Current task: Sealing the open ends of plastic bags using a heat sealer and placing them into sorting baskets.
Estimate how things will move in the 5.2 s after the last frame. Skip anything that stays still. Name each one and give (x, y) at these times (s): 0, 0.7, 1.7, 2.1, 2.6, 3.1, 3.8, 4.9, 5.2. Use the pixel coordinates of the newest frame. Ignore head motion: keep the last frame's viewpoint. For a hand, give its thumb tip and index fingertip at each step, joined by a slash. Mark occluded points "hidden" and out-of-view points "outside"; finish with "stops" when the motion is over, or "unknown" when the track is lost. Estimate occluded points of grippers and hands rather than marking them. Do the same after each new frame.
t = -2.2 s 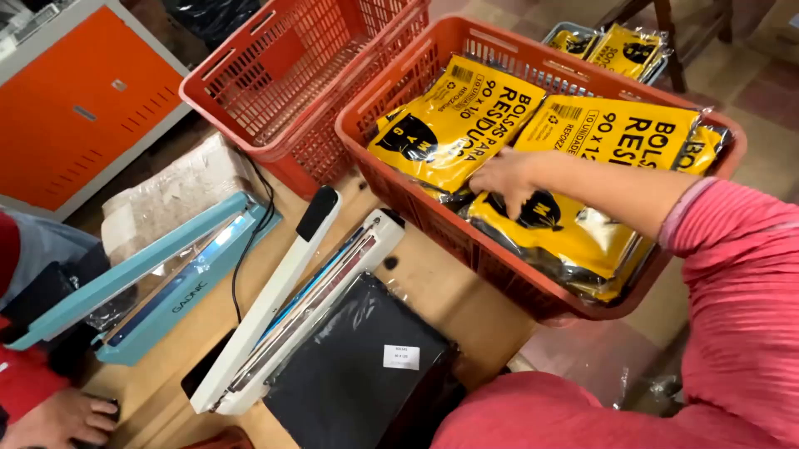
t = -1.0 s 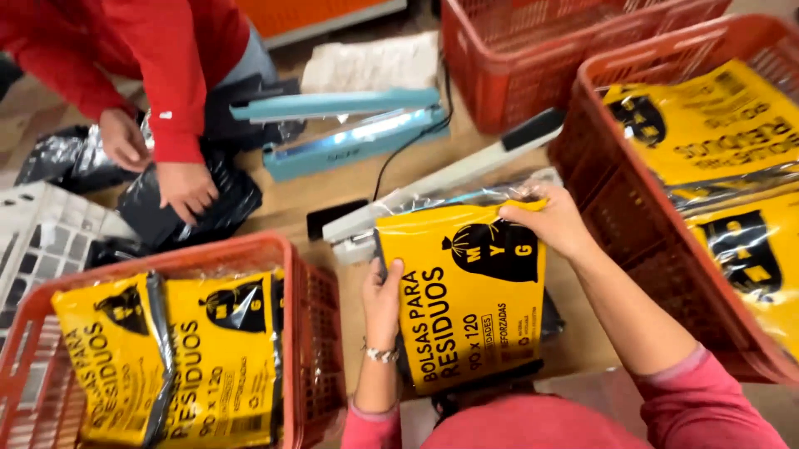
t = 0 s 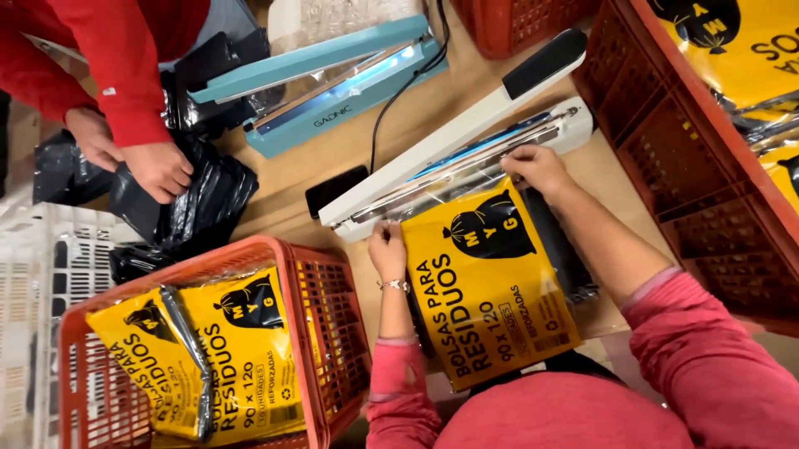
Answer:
yellow pack of trash bags: (489, 281) (483, 280) (499, 269) (504, 266) (525, 253) (527, 258) (506, 291) (497, 252) (512, 187)
white heat sealer: (456, 147) (456, 147) (456, 147) (446, 176) (443, 177) (452, 174) (452, 177) (440, 172) (440, 172)
left hand: (396, 224)/(397, 227) (388, 225)/(388, 225) (380, 216)/(381, 220) (379, 216)/(375, 227) (411, 243)/(389, 243) (414, 242)/(395, 244) (418, 248)/(394, 242) (419, 268)/(406, 260) (357, 385)/(313, 375)
right hand: (502, 163)/(508, 163) (505, 159)/(520, 161) (438, 155)/(449, 152) (440, 146)/(457, 141) (446, 165)/(473, 142) (447, 162)/(472, 141) (437, 170)/(467, 150) (498, 210)/(521, 187) (484, 210)/(478, 202)

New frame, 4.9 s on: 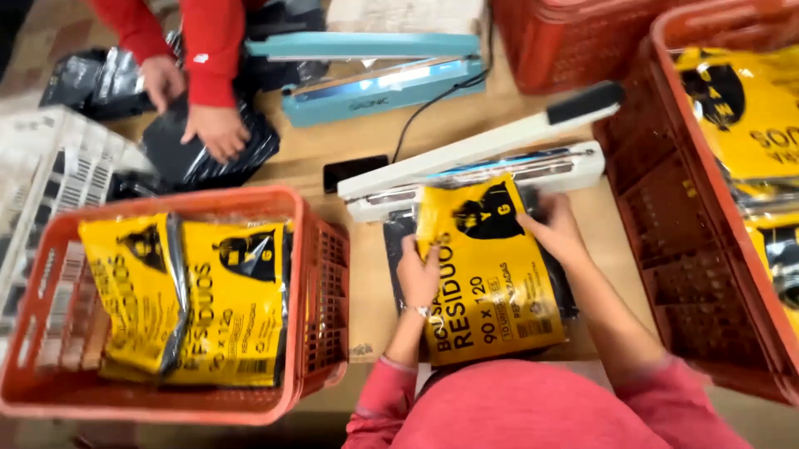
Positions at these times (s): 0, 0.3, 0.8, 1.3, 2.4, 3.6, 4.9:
yellow pack of trash bags: (489, 268) (497, 227) (231, 315) stops
yellow pack of trash bags: (779, 268) (779, 268) (779, 268) (779, 268) outside (484, 300) (480, 277)
left hand: (434, 248)/(422, 239) (386, 313)/(349, 293) (329, 404)/(287, 429) (431, 327)/(426, 315) (604, 272)/(556, 195) (416, 219)/(414, 223) (403, 208)/(407, 203)
right hand: (517, 214)/(541, 199) (509, 206)/(502, 201) (340, 227)/(338, 212) (771, 204)/(761, 194) outside (528, 203)/(529, 208) (529, 176)/(533, 169)

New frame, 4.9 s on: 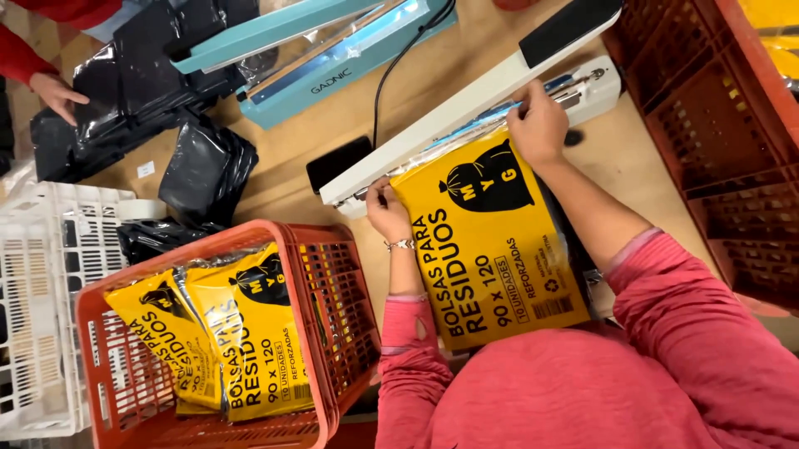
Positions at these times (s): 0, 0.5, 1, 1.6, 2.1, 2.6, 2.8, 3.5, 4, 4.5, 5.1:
yellow pack of trash bags: (484, 237) (491, 245) (495, 237) (487, 231) (485, 227) (485, 234) (484, 236) (488, 239) (493, 234) (395, 265) (242, 352)
white heat sealer: (472, 122) (472, 122) (466, 138) (477, 136) (476, 137) (476, 139) (474, 140) (466, 139) (448, 153) stops
left hand: (387, 184)/(389, 178) (386, 187)/(381, 190) (389, 188)/(383, 193) (428, 217)/(399, 210) (428, 217)/(400, 209) (428, 220)/(400, 211) (431, 223)/(399, 213) (445, 240)/(403, 237) (440, 246)/(426, 246) outside (335, 447)/outside
right hand: (514, 112)/(518, 103) (433, 131)/(457, 133) (452, 100)/(473, 96) (447, 130)/(483, 108) (448, 130)/(483, 103) (445, 131)/(483, 107) (444, 131)/(481, 108) (428, 127)/(460, 101) (513, 169)/(530, 141) (443, 223)/(416, 194) (304, 362)/(279, 348)

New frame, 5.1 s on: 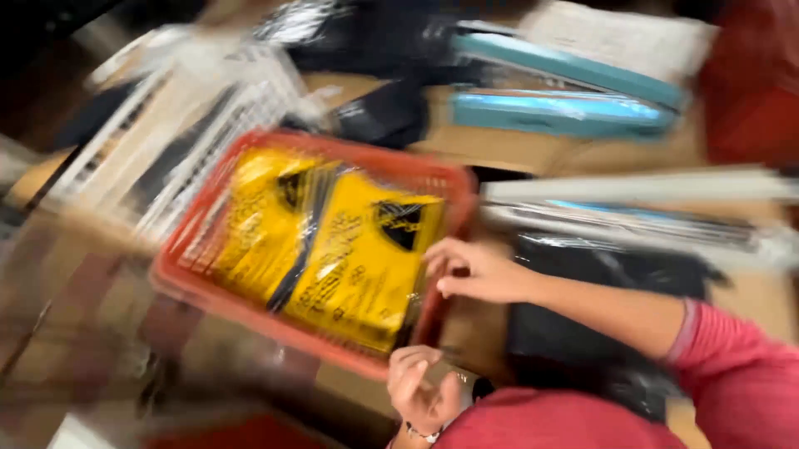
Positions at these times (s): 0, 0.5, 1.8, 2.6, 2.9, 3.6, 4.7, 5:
yellow pack of trash bags: hidden outside outside (578, 327) (583, 325) (589, 320) (605, 302) (609, 303)
white heat sealer: (637, 212) (637, 212) (637, 212) (637, 212) (637, 212) (637, 212) (616, 220) (603, 223)
left hand: (451, 369)/(422, 361) (519, 323)/(517, 309) outside/(756, 231) (550, 231)/(538, 231) (532, 224)/(532, 228) (531, 218)/(534, 213) (558, 250)/(530, 241) (557, 249)/(530, 240)
right hand: (445, 285)/(428, 260) outside unknown

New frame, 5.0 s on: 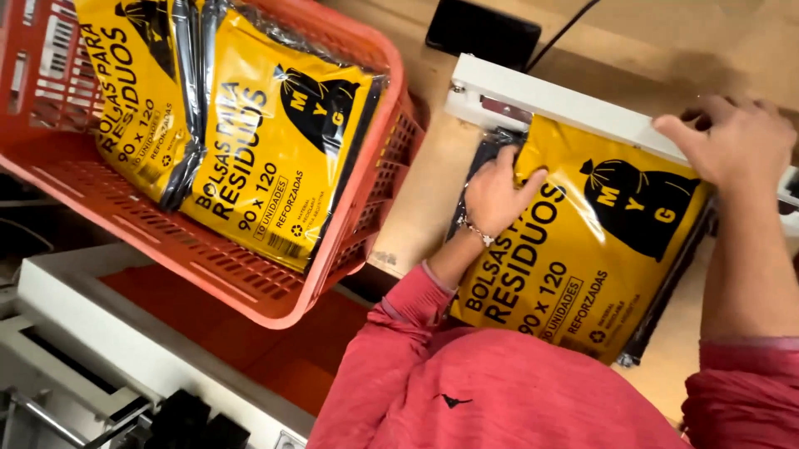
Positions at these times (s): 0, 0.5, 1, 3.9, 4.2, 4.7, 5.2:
yellow pack of trash bags: (581, 243) (577, 246) (570, 249) (271, 169) stops
yellow pack of trash bags: hidden hidden hidden outside outside (541, 288) (540, 261)
white heat sealer: (624, 131) (641, 140) (638, 138) (713, 188) stops
left hand: (541, 173)/(511, 151) (539, 176)/(512, 155) (543, 176)/(516, 154) (488, 367)/(486, 336) outside/(756, 380) (527, 201)/(521, 190) (516, 133)/(509, 144)
right hand: (650, 121)/(704, 114) (659, 124)/(703, 122) (657, 122)/(688, 129) outside unknown

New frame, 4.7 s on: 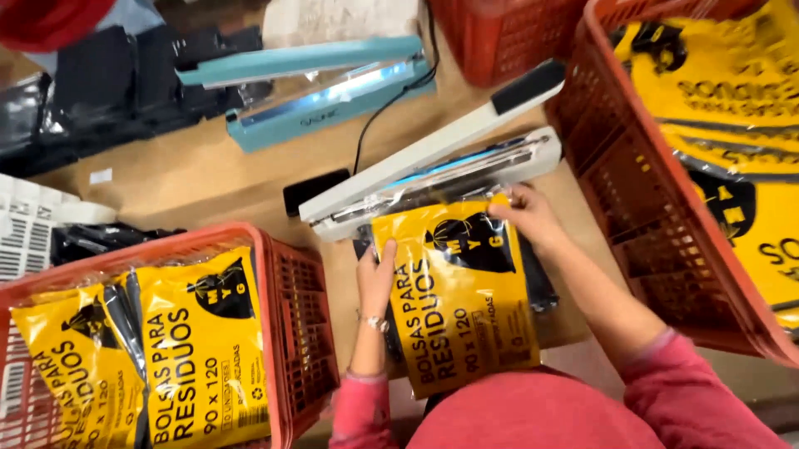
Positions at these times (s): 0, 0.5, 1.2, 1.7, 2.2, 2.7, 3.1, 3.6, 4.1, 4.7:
yellow pack of trash bags: (456, 293) (454, 280) (456, 275) (461, 268) (458, 273) (444, 260) (442, 258) (446, 256) (452, 260) (451, 262)
white heat sealer: (431, 162) (431, 162) (431, 162) (431, 162) (435, 178) (434, 184) (428, 187) (428, 185) (428, 181) (422, 155)
left hand: (391, 244)/(389, 243) (366, 217)/(370, 227) (363, 221)/(364, 216) (365, 217)/(360, 223) (363, 214)/(358, 222) (393, 250)/(369, 250) (393, 250)/(369, 247) (393, 251)/(372, 247) (394, 249)/(376, 249) (411, 242)/(386, 250)
right hand: (485, 211)/(493, 202) (480, 169)/(487, 169) (482, 170)/(479, 168) (480, 163)/(486, 166) (429, 144)/(450, 142) (426, 164)/(451, 150) (443, 171)/(452, 143) (440, 171)/(457, 144) (437, 165)/(458, 146) (464, 160)/(463, 150)

